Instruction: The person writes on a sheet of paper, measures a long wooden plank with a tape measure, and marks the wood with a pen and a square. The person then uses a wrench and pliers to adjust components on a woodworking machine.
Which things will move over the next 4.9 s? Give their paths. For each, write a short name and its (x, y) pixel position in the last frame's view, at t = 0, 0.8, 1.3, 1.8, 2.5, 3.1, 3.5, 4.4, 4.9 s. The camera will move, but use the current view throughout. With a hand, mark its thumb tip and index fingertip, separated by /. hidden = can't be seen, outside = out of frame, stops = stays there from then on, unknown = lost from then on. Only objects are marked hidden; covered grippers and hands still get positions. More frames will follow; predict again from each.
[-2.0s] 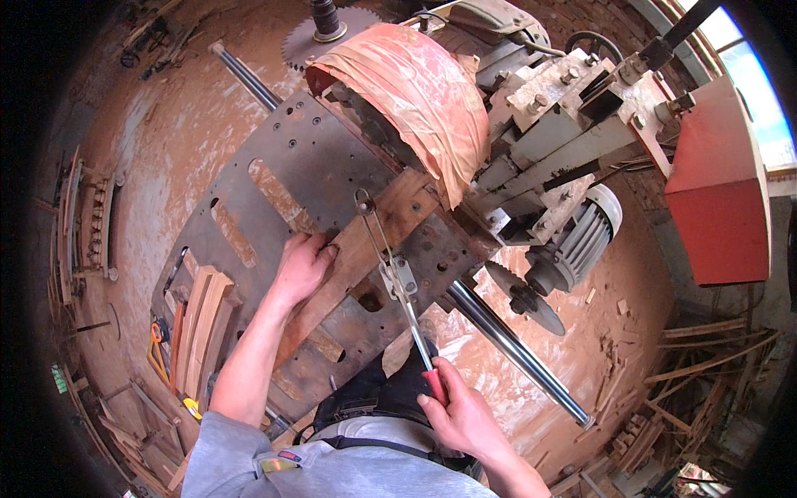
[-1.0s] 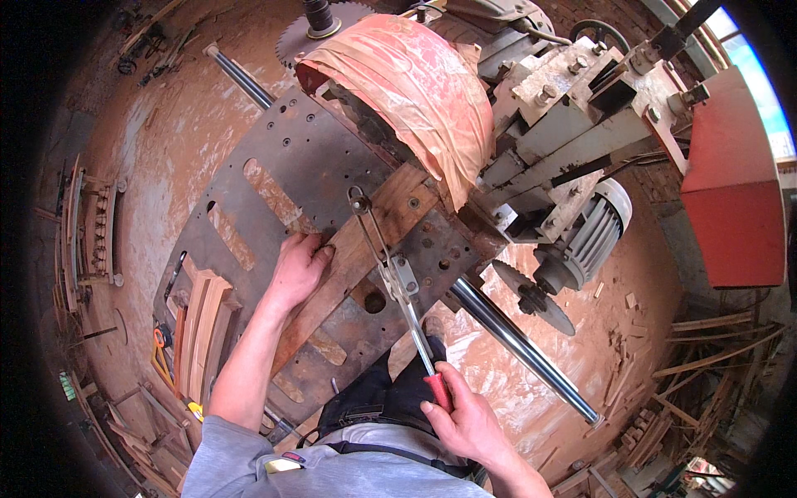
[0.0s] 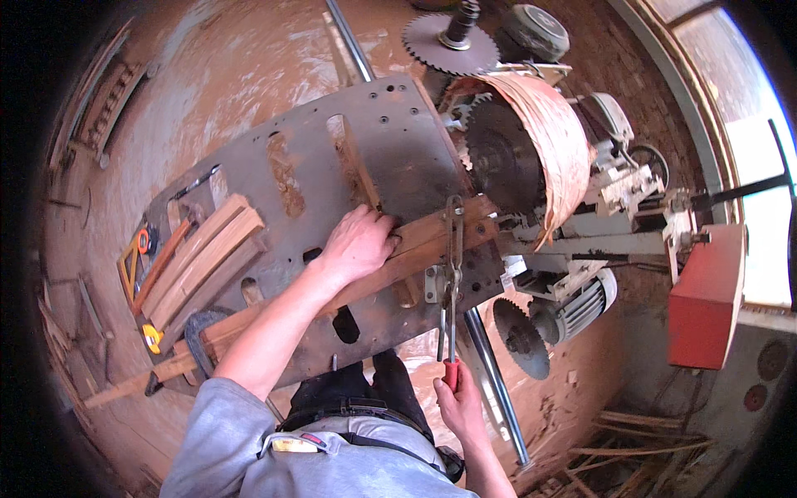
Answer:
silver open-ended wrench: hidden (124, 273) (124, 273) (142, 249) (129, 253) (224, 385) (365, 427) (409, 212) (421, 238)
left hand: (394, 240)/(387, 229) (283, 409)/(277, 398) (136, 269)/(138, 261) (152, 255)/(153, 249) (142, 250)/(143, 249) (259, 388)/(256, 380) (358, 408)/(367, 396) (391, 209)/(389, 204) (411, 242)/(399, 246)
right hand: (438, 381)/(452, 360) (470, 361)/(480, 335) (488, 403)/(508, 383) (433, 446)/(445, 431) (426, 429)/(441, 411) (286, 387)/(292, 367) (358, 397)/(345, 403) (442, 388)/(454, 366) (422, 362)/(421, 356)

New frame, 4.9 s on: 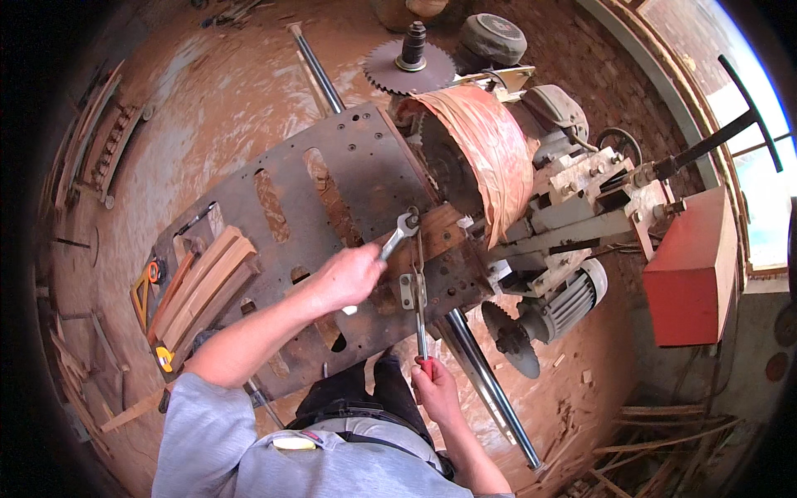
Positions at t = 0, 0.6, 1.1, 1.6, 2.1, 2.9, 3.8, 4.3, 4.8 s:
silver open-ended wrench: (380, 259) (363, 260) (370, 242) (372, 253) (359, 285) (362, 242) (363, 224) (369, 236) (368, 238)
left hand: (382, 262)/(374, 267) (363, 257)/(369, 267) (376, 241)/(377, 248) (377, 255)/(378, 259) (343, 265)/(369, 284) (337, 259)/(357, 238) (337, 233)/(358, 220) (352, 247)/(368, 228) (358, 253)/(364, 229)

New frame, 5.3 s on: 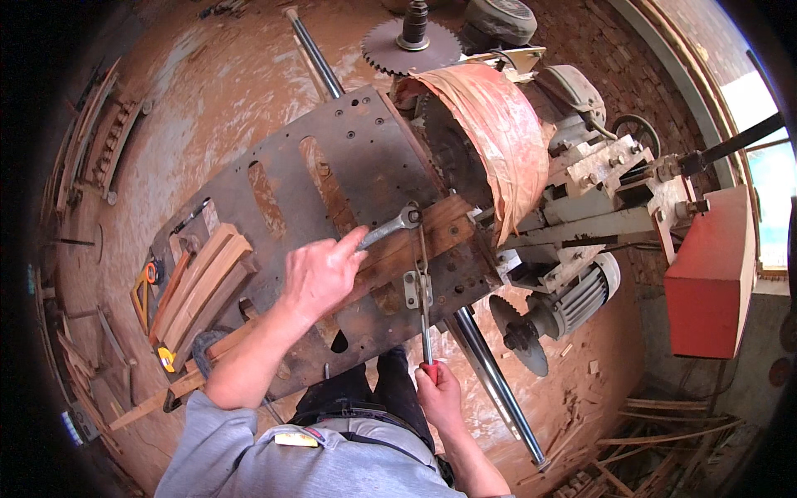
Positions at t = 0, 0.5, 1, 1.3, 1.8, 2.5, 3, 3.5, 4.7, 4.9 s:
silver open-ended wrench: (369, 240) (379, 281) (363, 219) (402, 272) (358, 231) (402, 282) (309, 212) stops
left hand: (364, 257)/(363, 235) (378, 307)/(377, 286) (349, 227)/(353, 217) (403, 288)/(403, 296) (341, 242)/(347, 240) (399, 294)/(400, 298) (314, 223)/(307, 209) (402, 238)/(403, 214) (416, 229)/(416, 216) (415, 229)/(415, 216)
right hand: (415, 371)/(416, 369) (411, 369)/(412, 366) (413, 370)/(415, 364) (413, 370)/(415, 365) (415, 370)/(417, 363) (417, 371)/(418, 365) (422, 297)/(436, 277) (421, 222)/(434, 212) stops

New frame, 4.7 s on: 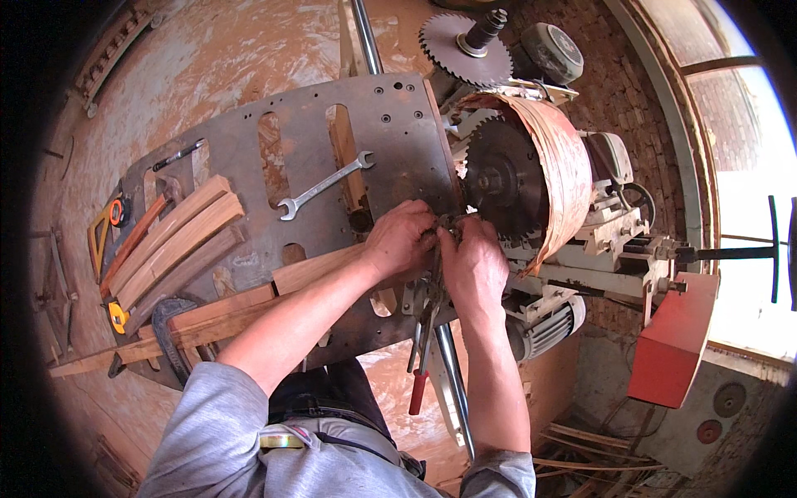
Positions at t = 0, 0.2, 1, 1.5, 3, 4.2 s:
left hand: (431, 238)/(434, 224) (430, 237)/(433, 224) (430, 238)/(433, 225) (430, 237)/(433, 226) (430, 240)/(437, 225) (398, 224)/(409, 207)

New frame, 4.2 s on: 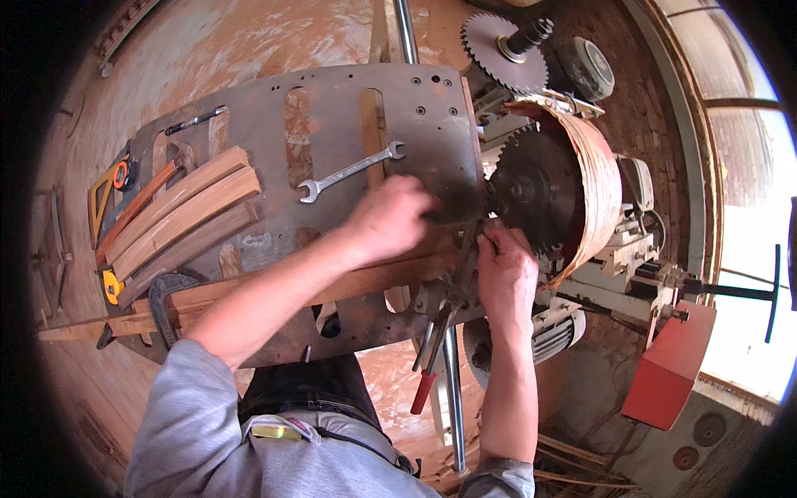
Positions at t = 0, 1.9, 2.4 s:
left hand: (419, 219)/(433, 204) (456, 246)/(464, 232) (455, 243)/(464, 229)

